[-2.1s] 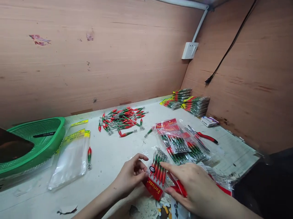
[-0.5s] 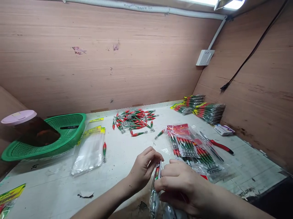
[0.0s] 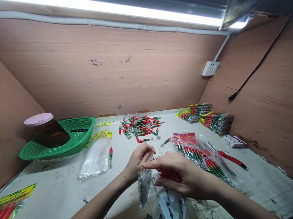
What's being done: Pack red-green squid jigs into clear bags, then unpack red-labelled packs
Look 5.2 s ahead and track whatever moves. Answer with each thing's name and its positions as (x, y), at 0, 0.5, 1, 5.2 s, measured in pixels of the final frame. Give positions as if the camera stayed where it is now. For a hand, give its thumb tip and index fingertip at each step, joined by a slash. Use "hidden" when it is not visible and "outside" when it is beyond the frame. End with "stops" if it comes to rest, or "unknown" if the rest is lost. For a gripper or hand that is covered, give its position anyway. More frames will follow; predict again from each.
red-labelled squid jig pack: (145, 182) (140, 146) (131, 115) hidden
bunch of empty red-labelled wrappers: (171, 196) (159, 157) (148, 120) hidden
left hand: (153, 153)/(153, 155) (136, 133)/(136, 137) (127, 113)/(126, 114) unknown
right hand: (157, 181)/(144, 167) (153, 138)/(155, 143) (141, 110)/(143, 108) (224, 194)/(221, 194)

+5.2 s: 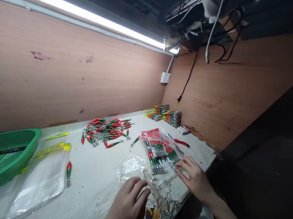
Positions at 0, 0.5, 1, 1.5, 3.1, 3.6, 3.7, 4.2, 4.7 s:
large clear bag of red-labelled packs: (158, 150) (157, 153) (158, 157) (158, 162) (149, 160) (149, 160) (149, 160) (153, 165) (153, 163)
red-labelled squid jig pack: hidden hidden hidden hidden (134, 184) (99, 117) (98, 113) (133, 161) (131, 159)
red-labelled squid jig pack: hidden hidden hidden hidden hidden hidden hidden (148, 149) (143, 145)
right hand: (174, 169)/(173, 170) (153, 142)/(152, 137) (157, 124)/(158, 127) (151, 130)/(150, 131) (153, 157)/(155, 166) (109, 116)/(110, 119) (121, 119)/(121, 119) (152, 150)/(153, 154) (154, 161)/(153, 153)

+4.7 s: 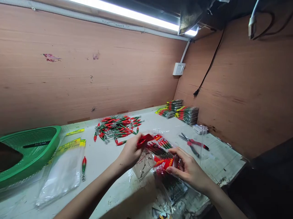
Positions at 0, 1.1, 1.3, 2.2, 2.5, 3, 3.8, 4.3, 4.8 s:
large clear bag of red-labelled packs: (167, 170) (162, 174) (162, 174) (162, 174) (167, 168) (168, 167) (168, 162) stops
red-labelled squid jig pack: (142, 161) (111, 180) (112, 187) (87, 114) (81, 106) (155, 188) (140, 204) (133, 202) (126, 200)
red-labelled squid jig pack: (155, 146) (127, 183) (124, 170) (90, 112) (81, 103) hidden hidden hidden hidden
red-labelled squid jig pack: hidden hidden hidden hidden (181, 170) (182, 171) (149, 189) (134, 197) (135, 180)
left hand: (146, 143)/(148, 143) (113, 189)/(111, 196) (111, 175)/(108, 180) (84, 110)/(85, 112) (82, 98)/(78, 95) (171, 167)/(166, 162) (138, 175)/(139, 174) (131, 199)/(121, 183) (126, 173)/(118, 177)
right hand: (167, 166)/(166, 156) (161, 161)/(165, 169) (158, 149)/(157, 156) (138, 170)/(141, 177) (174, 146)/(168, 143) (174, 146)/(176, 151) (177, 203)/(173, 188) (159, 187)/(156, 194) (166, 177)/(166, 182)

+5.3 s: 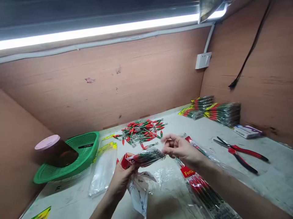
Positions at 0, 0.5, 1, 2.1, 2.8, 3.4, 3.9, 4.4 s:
large clear bag of red-labelled packs: (206, 179) (206, 179) (200, 174) (203, 176) (204, 171) stops
red-labelled squid jig pack: (139, 192) (123, 141) (96, 120) (177, 212) (156, 191) (151, 196) (157, 213) (136, 164)
red-labelled squid jig pack: (143, 159) (123, 129) (94, 117) hidden hidden hidden hidden hidden
red-labelled squid jig pack: hidden hidden (201, 188) (207, 190) outside outside (168, 196) (139, 137)
left hand: (138, 162)/(134, 162) (118, 124)/(116, 125) (98, 110)/(92, 119) (188, 177)/(186, 169) outside outside (155, 193)/(153, 196) (135, 141)/(132, 143)
right hand: (161, 151)/(162, 144) (129, 124)/(130, 123) (202, 189)/(199, 191) (214, 182)/(218, 188) outside/(200, 205) (200, 218)/outside (206, 180)/(201, 181) (159, 126)/(161, 132)

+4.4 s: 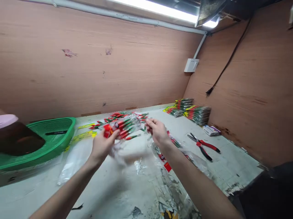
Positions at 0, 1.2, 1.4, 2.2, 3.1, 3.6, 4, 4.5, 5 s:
large clear bag of red-labelled packs: (179, 161) (176, 157) (175, 157) (180, 153) stops
red-labelled squid jig pack: (117, 152) (136, 186) (138, 184) (144, 175) (134, 188) (139, 190) (131, 185) (107, 138) (83, 124)
red-labelled squid jig pack: hidden (165, 163) (165, 164) (161, 158) (154, 168) (157, 166) (148, 169) (121, 114) (91, 109)
left hand: (118, 130)/(115, 132) (156, 170)/(160, 167) (159, 170)/(162, 164) (152, 146)/(149, 151) (152, 166)/(148, 166) (151, 158)/(145, 161) (143, 154)/(141, 158) (112, 119)/(111, 126) (94, 100)/(87, 108)
right hand: (144, 117)/(145, 123) (169, 165)/(167, 163) (167, 166)/(166, 169) (169, 162)/(170, 146) (167, 169)/(167, 170) (180, 167)/(178, 172) (172, 173)/(168, 168) (130, 104)/(130, 108) (135, 171)/(136, 176)

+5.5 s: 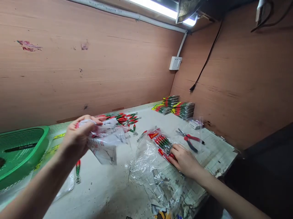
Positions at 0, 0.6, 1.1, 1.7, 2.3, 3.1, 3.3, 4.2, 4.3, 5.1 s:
large clear bag of red-labelled packs: (160, 161) (169, 155) (163, 163) (163, 163) (163, 163) (163, 163) (163, 163) (164, 165) (165, 164) (162, 159)
red-labelled squid jig pack: (104, 146) (135, 173) (136, 187) (126, 192) (118, 193) (82, 135) (62, 133) (142, 196) (144, 199) (117, 188)
red-labelled squid jig pack: (162, 143) (150, 141) (159, 160) (146, 161) (137, 162) (92, 118) (76, 115) hidden hidden hidden
red-labelled squid jig pack: hidden hidden hidden hidden hidden (176, 162) (176, 162) (171, 168) (170, 173) (161, 213)
left hand: (99, 126)/(93, 127) (145, 149)/(148, 137) (155, 149)/(152, 152) (137, 151)/(133, 154) (131, 171)/(132, 149) (97, 112)/(88, 114) (83, 107)/(70, 111) (163, 166)/(160, 149) (158, 169)/(160, 162) outside
right hand: (170, 155)/(171, 157) (159, 138)/(154, 138) (167, 147)/(165, 151) (166, 155)/(164, 159) (154, 145)/(155, 147) (97, 137)/(100, 122) (134, 173)/(133, 176) (172, 167)/(164, 153) (173, 173)/(166, 162) (171, 192)/(169, 195)

